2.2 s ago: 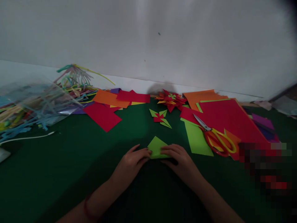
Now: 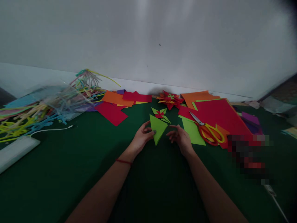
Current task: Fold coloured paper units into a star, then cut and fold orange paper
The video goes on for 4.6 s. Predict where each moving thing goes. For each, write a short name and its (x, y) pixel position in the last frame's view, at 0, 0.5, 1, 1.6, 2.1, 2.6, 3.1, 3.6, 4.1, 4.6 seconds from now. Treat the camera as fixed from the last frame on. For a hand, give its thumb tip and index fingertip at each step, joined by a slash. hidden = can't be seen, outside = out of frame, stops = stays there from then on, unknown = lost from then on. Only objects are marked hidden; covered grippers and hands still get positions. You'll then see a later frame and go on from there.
lime green paper square: (158, 128) (166, 130) (159, 131) (161, 131) (160, 129) (159, 127) (161, 129) (162, 135) (161, 141) (162, 139)
left hand: (155, 131)/(152, 122) (162, 134)/(162, 132) (160, 132)/(156, 130) (161, 135)/(160, 131) (153, 126)/(156, 130) (151, 125)/(154, 128) (155, 129)/(154, 127) (157, 134)/(158, 132) (157, 132)/(158, 134) (159, 135)/(159, 135)
right hand: (180, 126)/(171, 126) (170, 132)/(166, 133) (164, 134)/(164, 137) (165, 135)/(165, 137) (165, 134)/(166, 135) (169, 131)/(167, 134) (171, 130)/(169, 133) (171, 132)/(171, 133) (169, 136)/(169, 139) (170, 134)/(169, 135)

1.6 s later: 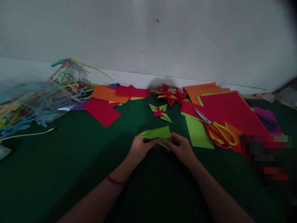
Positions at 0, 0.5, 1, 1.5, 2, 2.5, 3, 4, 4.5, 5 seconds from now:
lime green paper square: (160, 134) (158, 131) (157, 129) (160, 131) (162, 139) (159, 147) (161, 144) (159, 144) (160, 142) (166, 130)
left hand: (160, 140)/(158, 134) (150, 128)/(154, 132) (147, 127)/(152, 129) (153, 132)/(151, 128) (155, 137)/(156, 134) (154, 136)/(156, 138) (158, 139)/(157, 138) (156, 138)/(157, 135) (156, 138)/(157, 140) (155, 134)/(156, 133)
right hand: (164, 140)/(164, 142) (165, 138)/(166, 139) (170, 134)/(168, 138) (173, 134)/(170, 136) (173, 135)/(172, 136) (170, 141)/(170, 143) (171, 138)/(169, 139) (171, 140)/(167, 138) (171, 137)/(168, 139) (178, 130)/(176, 131)

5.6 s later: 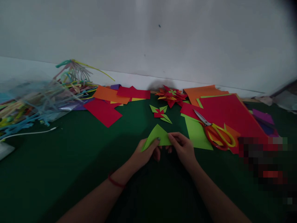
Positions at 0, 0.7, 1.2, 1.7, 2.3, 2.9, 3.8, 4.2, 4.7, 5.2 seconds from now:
lime green paper square: (158, 136) (157, 133) (159, 132) (159, 129) (159, 129) (159, 132) (164, 132) (159, 133) (163, 132) (158, 140)
left hand: (160, 139)/(161, 148) (158, 136)/(159, 144) (151, 130)/(153, 136) (140, 125)/(154, 127) (151, 132)/(152, 126) (151, 139)/(159, 138) (153, 137)/(153, 126) (148, 134)/(157, 131) (158, 143)/(162, 134) (152, 144)/(155, 144)
right hand: (170, 137)/(167, 137) (180, 131)/(170, 135) (170, 137)/(170, 140) (172, 132)/(169, 135) (172, 131)/(170, 126) (170, 133)/(167, 130) (175, 134)/(173, 130) (169, 141)/(164, 138) (166, 142)/(163, 138) (165, 146)/(162, 145)

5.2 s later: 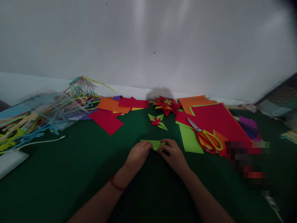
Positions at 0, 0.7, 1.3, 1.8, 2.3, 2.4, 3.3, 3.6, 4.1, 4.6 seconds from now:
lime green paper square: (155, 145) (156, 148) (156, 149) (156, 149) (157, 149) (157, 149) stops

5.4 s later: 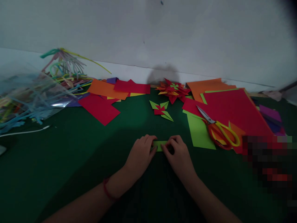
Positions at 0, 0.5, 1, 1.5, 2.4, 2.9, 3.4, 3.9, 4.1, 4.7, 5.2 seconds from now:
lime green paper square: (160, 146) (162, 146) (160, 147) (160, 147) (166, 154) (162, 147) (155, 152) (154, 162) (155, 166) (158, 154) (164, 146)
left hand: (154, 146)/(156, 140) (156, 147)/(158, 143) (150, 151)/(159, 143) (147, 146)/(153, 140) (155, 157)/(156, 156) (155, 150)/(149, 128) (152, 147)/(150, 151) (154, 150)/(146, 157) (156, 154)/(146, 161) (150, 144)/(150, 152) (155, 157)/(161, 150)
right hand: (164, 145)/(166, 148) (162, 148)/(165, 146) (169, 150)/(165, 146) (174, 145)/(172, 143) (176, 138)/(172, 132) (165, 146)/(163, 144) (161, 156)/(158, 151) (164, 155)/(162, 154) (167, 161)/(165, 161) (170, 149)/(167, 150) (173, 144)/(169, 144)

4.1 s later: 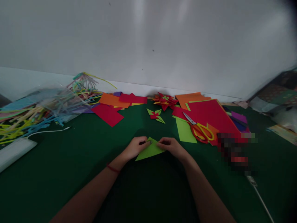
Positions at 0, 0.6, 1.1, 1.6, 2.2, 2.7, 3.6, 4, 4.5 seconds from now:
lime green paper square: (150, 149) (153, 142) (157, 138) (153, 138) stops
left hand: (151, 141)/(145, 148) (147, 135)/(148, 142) (150, 144)/(155, 139) (148, 142)/(149, 143) (148, 140)/(148, 141) stops
right hand: (158, 145)/(157, 146) (161, 138)/(159, 140) (163, 136)/(161, 138) (160, 139)/(159, 135) (159, 140)/(160, 141) (160, 138)/(160, 139) stops

